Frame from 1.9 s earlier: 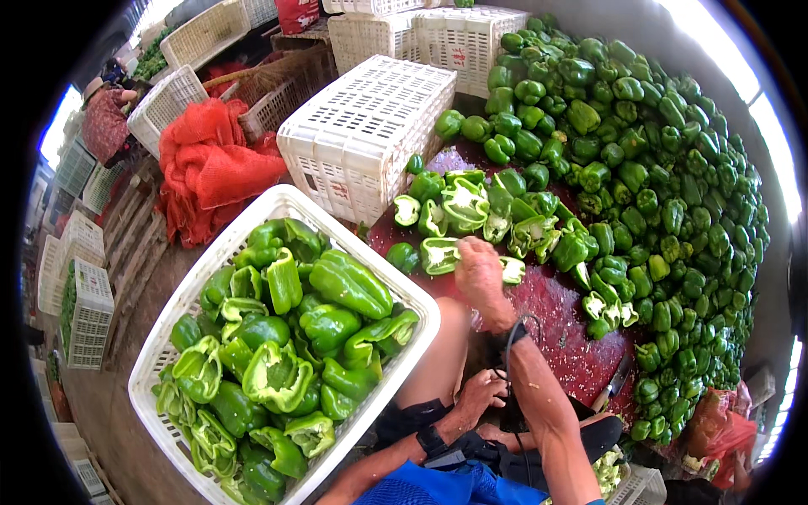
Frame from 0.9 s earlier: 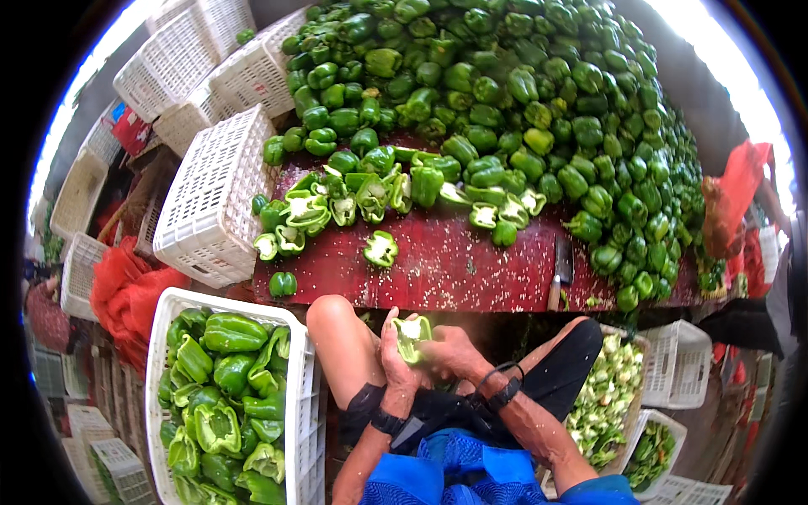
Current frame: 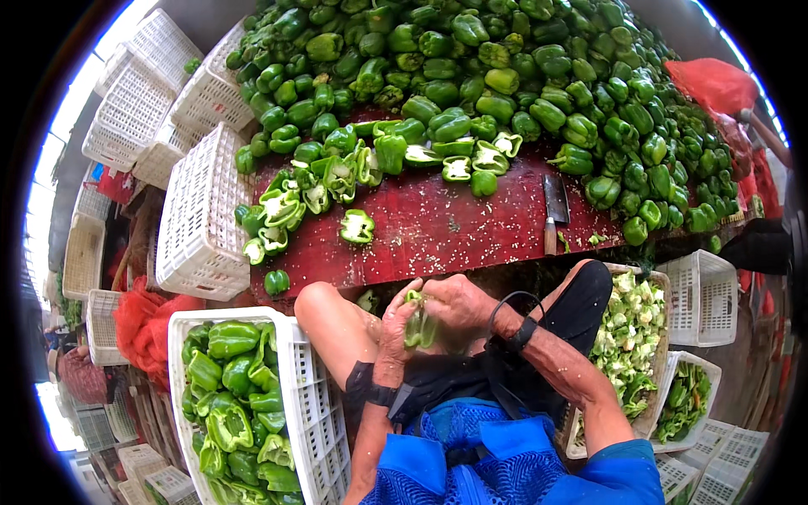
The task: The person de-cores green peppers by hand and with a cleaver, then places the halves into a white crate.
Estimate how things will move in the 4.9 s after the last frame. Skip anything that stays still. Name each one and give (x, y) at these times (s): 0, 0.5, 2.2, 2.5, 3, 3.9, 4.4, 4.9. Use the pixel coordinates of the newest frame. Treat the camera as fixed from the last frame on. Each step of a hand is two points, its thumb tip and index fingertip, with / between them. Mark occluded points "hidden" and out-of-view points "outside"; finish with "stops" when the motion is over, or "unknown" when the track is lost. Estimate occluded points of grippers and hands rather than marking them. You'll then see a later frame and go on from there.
large green pepper half: (418, 322) (418, 300) (402, 317) (427, 325) (504, 273) (294, 354) (256, 480) (256, 480)
green pepper half: (357, 227) (357, 227) (357, 227) (357, 227) (357, 227) (357, 227) (366, 224) (382, 212)
left hand: (413, 300)/(418, 282) (417, 305)/(416, 279) (391, 300)/(398, 285) (419, 303)/(436, 287) (377, 296)/(408, 281) (389, 296)/(412, 273) (428, 297)/(434, 288) (431, 284)/(436, 276)
right hand: (430, 304)/(433, 300) (420, 308)/(428, 306) (623, 300)/(627, 293) (457, 328)/(450, 320) (491, 295)/(513, 246) (287, 377)/(274, 332) (377, 221)/(360, 208) (384, 210)/(388, 195)

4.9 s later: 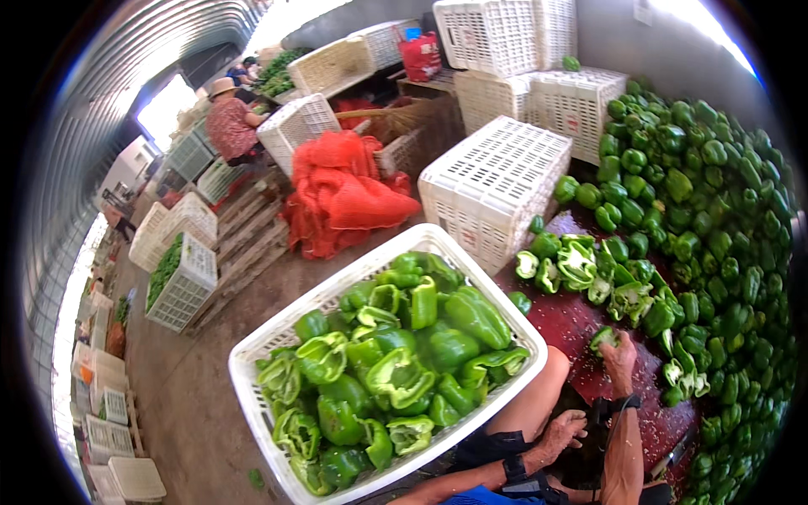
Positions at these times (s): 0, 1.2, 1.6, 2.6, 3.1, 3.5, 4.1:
green pepper half: (605, 340) (575, 419) hidden hidden (603, 426) (592, 436) (601, 437)
left hand: (586, 419)/(587, 415) (579, 401)/(588, 402) (579, 415)/(582, 412) (583, 430)/(585, 428) (613, 425)/(614, 417) (599, 414)/(608, 420) (608, 415)/(616, 420)
right hand: (609, 341)/(618, 334) (577, 432)/(576, 426) (569, 430)/(582, 422) (564, 435)/(573, 429) (599, 427)/(610, 412) (616, 447)/(612, 430) outside

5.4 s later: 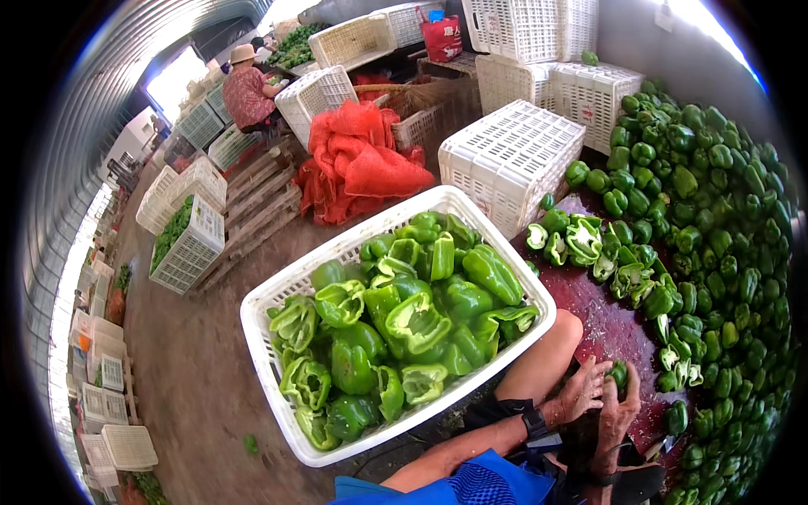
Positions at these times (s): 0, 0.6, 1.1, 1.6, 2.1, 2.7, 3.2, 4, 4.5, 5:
green pepper half: hidden hidden hidden (610, 326) (600, 345) (577, 394) (577, 400) (574, 405) (583, 414) (577, 392)
left hand: (591, 360)/(611, 366) (597, 399)/(600, 395) (601, 402)/(594, 402) (598, 391)/(600, 386) (582, 374)/(579, 368) (580, 372)/(586, 376) (586, 386)/(587, 390) (584, 388)/(585, 392) (589, 395)/(594, 392) (591, 386)/(597, 381)
right hand: (609, 382)/(623, 362) (601, 345)/(608, 331) (625, 281)/(629, 260) (606, 343)/(607, 339) (605, 349)/(613, 332) (585, 401)/(591, 393) (578, 410)/(586, 401) (586, 406)/(591, 405) (617, 413)/(609, 405) outside

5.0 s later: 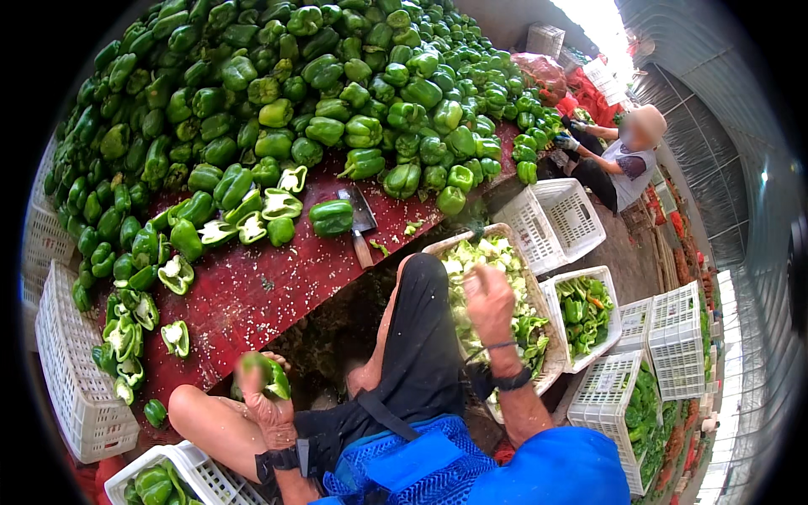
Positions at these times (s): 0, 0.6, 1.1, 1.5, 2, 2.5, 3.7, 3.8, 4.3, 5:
large green pepper half: outside outside outside outside outside (261, 364) (257, 345) (258, 345) (258, 342) (254, 348)
green pepper half: (266, 376) (309, 313) (214, 341) outside stops
cleaver with wooden handle: (360, 222) (360, 222) (360, 222) (360, 222) (360, 222) (360, 222) (325, 270) (283, 296) (276, 351) (255, 325)
left hand: (257, 365)/(255, 351) (246, 366)/(258, 337) (244, 359)/(258, 340) (248, 349)/(258, 333) (244, 365)/(254, 348) (228, 380)/(247, 357) (240, 349)/(246, 348) stops
right hand: (462, 280)/(467, 271) (308, 323)/(297, 298) (200, 374)/(191, 349) outside outside (262, 346)/(263, 346) (333, 286)/(335, 278) (314, 321)/(320, 311) (315, 378)/(326, 364) (284, 352)/(293, 342)

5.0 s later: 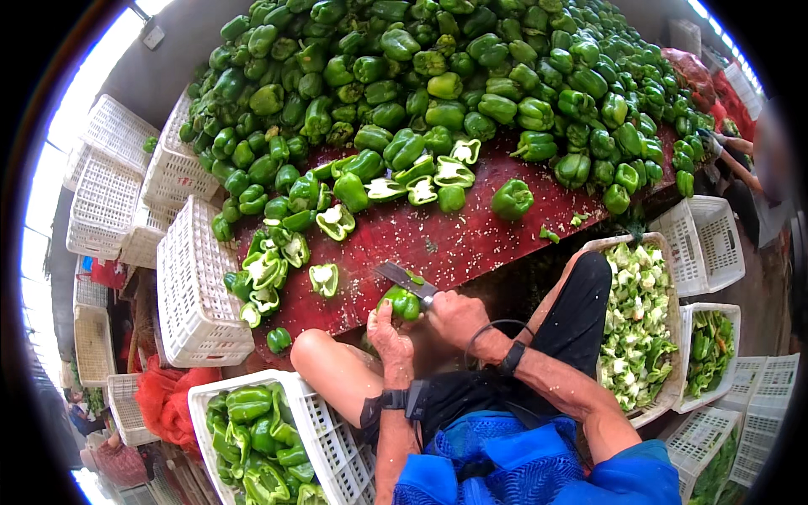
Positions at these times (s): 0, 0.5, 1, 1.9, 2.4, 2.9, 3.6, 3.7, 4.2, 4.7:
large green pepper half: (401, 303) (407, 308) (367, 342) hidden hidden hidden hidden hidden hidden hidden
cleaver with wooden handle: (408, 282) (437, 227) (432, 237) (432, 237) (432, 237) (440, 230) (427, 282) (423, 282) (398, 283) (446, 231)
dark green bell pepper: (511, 199) (511, 199) (511, 199) (502, 204) (406, 269) (408, 276) (409, 276) (406, 278) (391, 290) (399, 284)
green pepper half with stem: hidden hidden hidden hidden hidden hidden hidden hidden (408, 268) (467, 212)
left hand: (383, 302)/(388, 300) (372, 320)/(382, 303) (401, 314)/(417, 313) (438, 305)/(442, 306) (392, 282)/(387, 276) (399, 277)/(383, 273) (395, 273)/(387, 273) (393, 275)/(384, 275) (378, 284)/(372, 280) (386, 293)/(377, 275)
right hand: (431, 312)/(442, 306) (442, 265)/(454, 254) (356, 324)/(348, 321) (515, 177)/(531, 189) (423, 267)/(419, 253) (462, 262)/(470, 252) (456, 313)/(462, 306) (456, 312)/(458, 310) (420, 306)/(435, 299) (465, 259)/(476, 249)

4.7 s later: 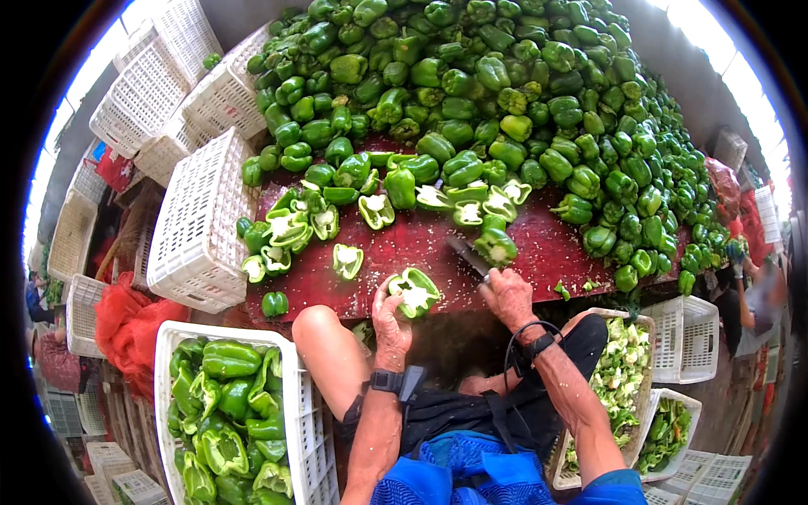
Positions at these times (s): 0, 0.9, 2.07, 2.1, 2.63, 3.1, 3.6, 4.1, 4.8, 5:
dark green bell pepper: (413, 292) (447, 324) (473, 331) (481, 330) (471, 326) (473, 324) (470, 324) (472, 329) (493, 337) (503, 341)
left hand: (399, 297)/(394, 277) (427, 317)/(430, 310) (427, 315)/(438, 304) (434, 317)/(443, 304) (429, 310)/(444, 302) (438, 310)/(444, 302) (403, 298)/(436, 297) (408, 300)/(437, 301) (431, 301)/(455, 306) (438, 302)/(464, 307)
right hand: (479, 289)/(492, 282) (426, 326)/(438, 320) (453, 319)/(442, 321) (450, 319)/(441, 320) (447, 354)/(441, 352) (448, 344)/(450, 339) (620, 338)/(617, 338) (582, 350)/(590, 350) (576, 453)/(582, 447) (585, 458)/(588, 454)

